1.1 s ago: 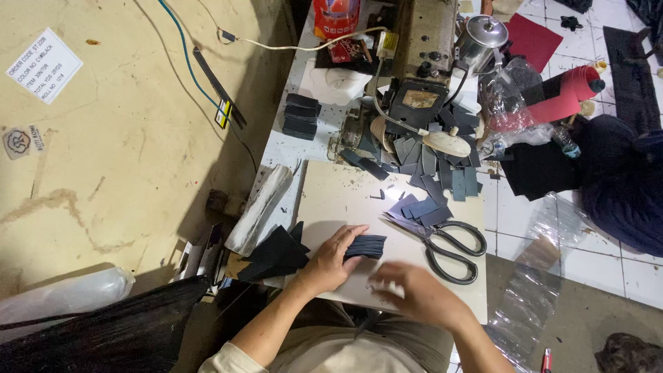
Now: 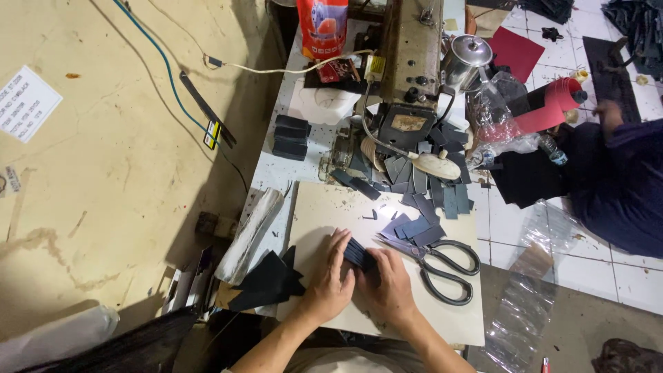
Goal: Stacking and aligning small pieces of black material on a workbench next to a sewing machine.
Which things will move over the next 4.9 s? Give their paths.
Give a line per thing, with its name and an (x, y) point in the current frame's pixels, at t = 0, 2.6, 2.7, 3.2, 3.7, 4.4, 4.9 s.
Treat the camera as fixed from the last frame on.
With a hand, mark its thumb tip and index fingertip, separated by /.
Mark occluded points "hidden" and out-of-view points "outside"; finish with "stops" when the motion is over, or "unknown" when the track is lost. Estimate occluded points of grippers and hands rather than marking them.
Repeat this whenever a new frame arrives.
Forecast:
right hand: (362, 274)/(367, 249) (370, 274)/(367, 249) (370, 278)/(367, 251) (359, 283)/(364, 254) (363, 287)/(363, 251) (356, 288)/(363, 251) (369, 268)/(365, 254)

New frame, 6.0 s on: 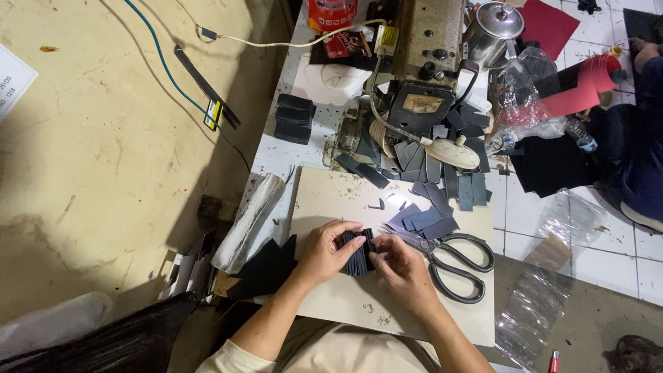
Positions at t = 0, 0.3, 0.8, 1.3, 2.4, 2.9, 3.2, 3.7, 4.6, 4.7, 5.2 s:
stack of small black rectangular pieces: (357, 253) (358, 252) (358, 253) (358, 252) (358, 250) (360, 249) (360, 248) (361, 248) (361, 251) (363, 250) (373, 246)
left hand: (362, 240)/(360, 228) (362, 240)/(360, 234) (358, 237)/(361, 228) (360, 240)/(355, 234) (360, 239)/(355, 236) (362, 240)/(355, 237) (363, 240)/(355, 235) (360, 236)/(353, 237) (360, 240)/(354, 234) (359, 244)/(355, 232) (354, 255)/(360, 234)
right hand: (373, 259)/(370, 248) (368, 264)/(368, 254) (371, 263)/(369, 250) (368, 265)/(369, 249) (366, 266)/(365, 253) (362, 268)/(364, 255) (367, 267)/(362, 254) (366, 267)/(364, 253) (352, 275)/(365, 249) (363, 272)/(371, 245) (376, 271)/(378, 229)

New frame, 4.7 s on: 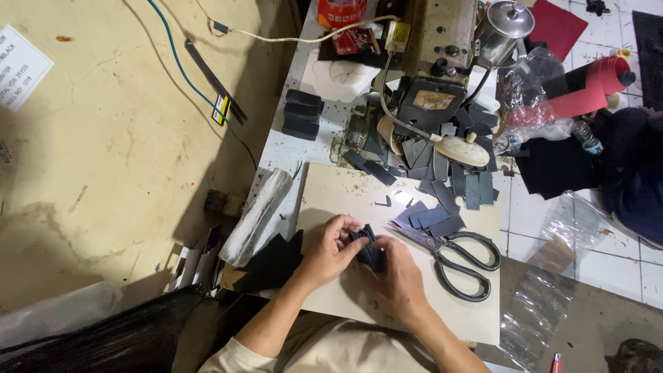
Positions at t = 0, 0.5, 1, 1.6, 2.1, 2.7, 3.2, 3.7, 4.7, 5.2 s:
stack of small black rectangular pieces: (368, 249) (378, 245) (378, 254) (383, 253) (370, 248) (361, 196) (345, 193) (329, 171) (302, 146) (298, 141)
left hand: (365, 243)/(360, 231) (359, 254)/(365, 233) (357, 252)/(364, 248) (365, 266)/(374, 227) (360, 259)/(368, 231) (348, 239)/(326, 206) (352, 242)/(338, 214) (359, 250)/(348, 223) (361, 248)/(350, 225) (362, 250)/(359, 230)
right hand: (367, 271)/(376, 244) (381, 271)/(384, 228) (381, 279)/(379, 230) (386, 275)/(396, 221) (380, 273)/(376, 227) (374, 209)/(367, 189) (363, 201)/(356, 186) (345, 175)/(340, 169) (315, 147)/(332, 135) (438, 214)/(445, 197)

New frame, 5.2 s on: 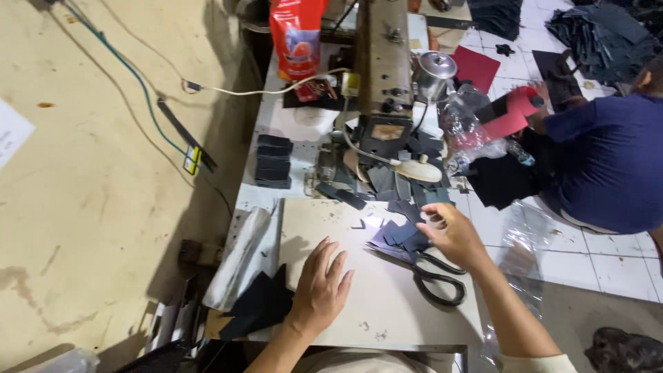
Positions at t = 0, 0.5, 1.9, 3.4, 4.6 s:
stack of small dark rectangular pieces: (401, 234) (405, 226) (369, 278) (345, 252) (361, 271)
left hand: (352, 271)/(347, 251) (399, 235)/(386, 219) (356, 278)/(359, 264) (340, 247)/(344, 238) (350, 280)/(362, 251)
right hand: (416, 228)/(420, 211) (412, 232)/(413, 214) (383, 284)/(374, 267) (400, 221)/(398, 205) (376, 282)/(363, 254)

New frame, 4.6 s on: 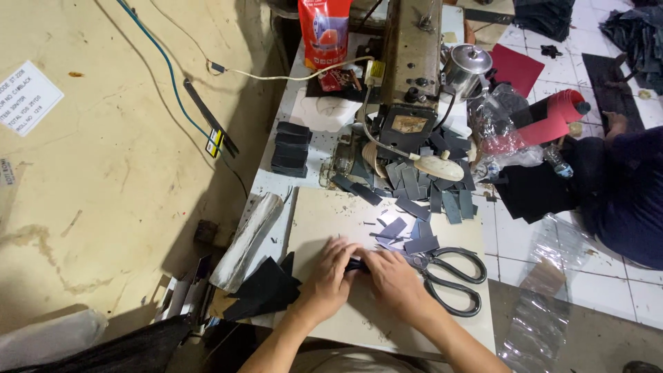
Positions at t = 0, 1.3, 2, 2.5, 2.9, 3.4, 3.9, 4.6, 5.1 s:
stack of small dark rectangular pieces: (356, 264) (365, 272) stops
small bunch of dark rectangular pieces: (422, 242) (422, 242) (422, 242) (422, 242) (422, 242) (418, 240) (415, 238) (396, 226) (375, 258)
left hand: (345, 273)/(359, 245) (348, 282)/(366, 253) (364, 284)/(362, 272) (357, 283)/(358, 272) (363, 284)/(359, 260) (362, 283)/(365, 269) (369, 284)/(366, 270) (368, 286)/(366, 273) (360, 284)/(363, 271)
right hand: (371, 278)/(360, 248) (385, 275)/(375, 243) (401, 273)/(385, 252) (388, 282)/(368, 262) (384, 277)/(371, 267) (417, 242)/(411, 228) (420, 239)/(422, 238) (406, 232)/(400, 220) (383, 267)/(375, 255)

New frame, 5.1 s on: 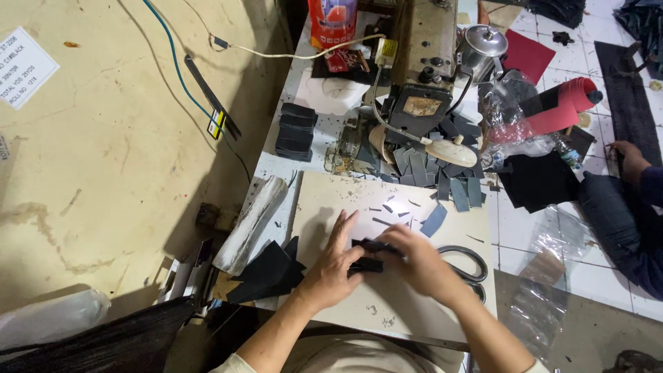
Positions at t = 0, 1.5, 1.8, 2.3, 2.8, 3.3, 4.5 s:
single dark rectangular piece: (433, 219) (434, 219) (430, 226) (434, 221) (390, 249) hidden hidden
bunch of dark grey rectangular pieces: (466, 193) (466, 193) (466, 193) (466, 193) (466, 193) (464, 189) (372, 249)
left hand: (361, 272)/(364, 260) (372, 274)/(364, 252) (371, 280)/(365, 248) (366, 281)/(366, 265) (365, 286)/(359, 269) (366, 282)/(367, 252) (364, 279)/(365, 263)
right hand: (385, 256)/(377, 243) (445, 229)/(425, 206) (441, 234)/(428, 216) (418, 235)/(417, 229) (373, 270)/(366, 257) (449, 198)/(485, 177) (382, 257)/(372, 243)

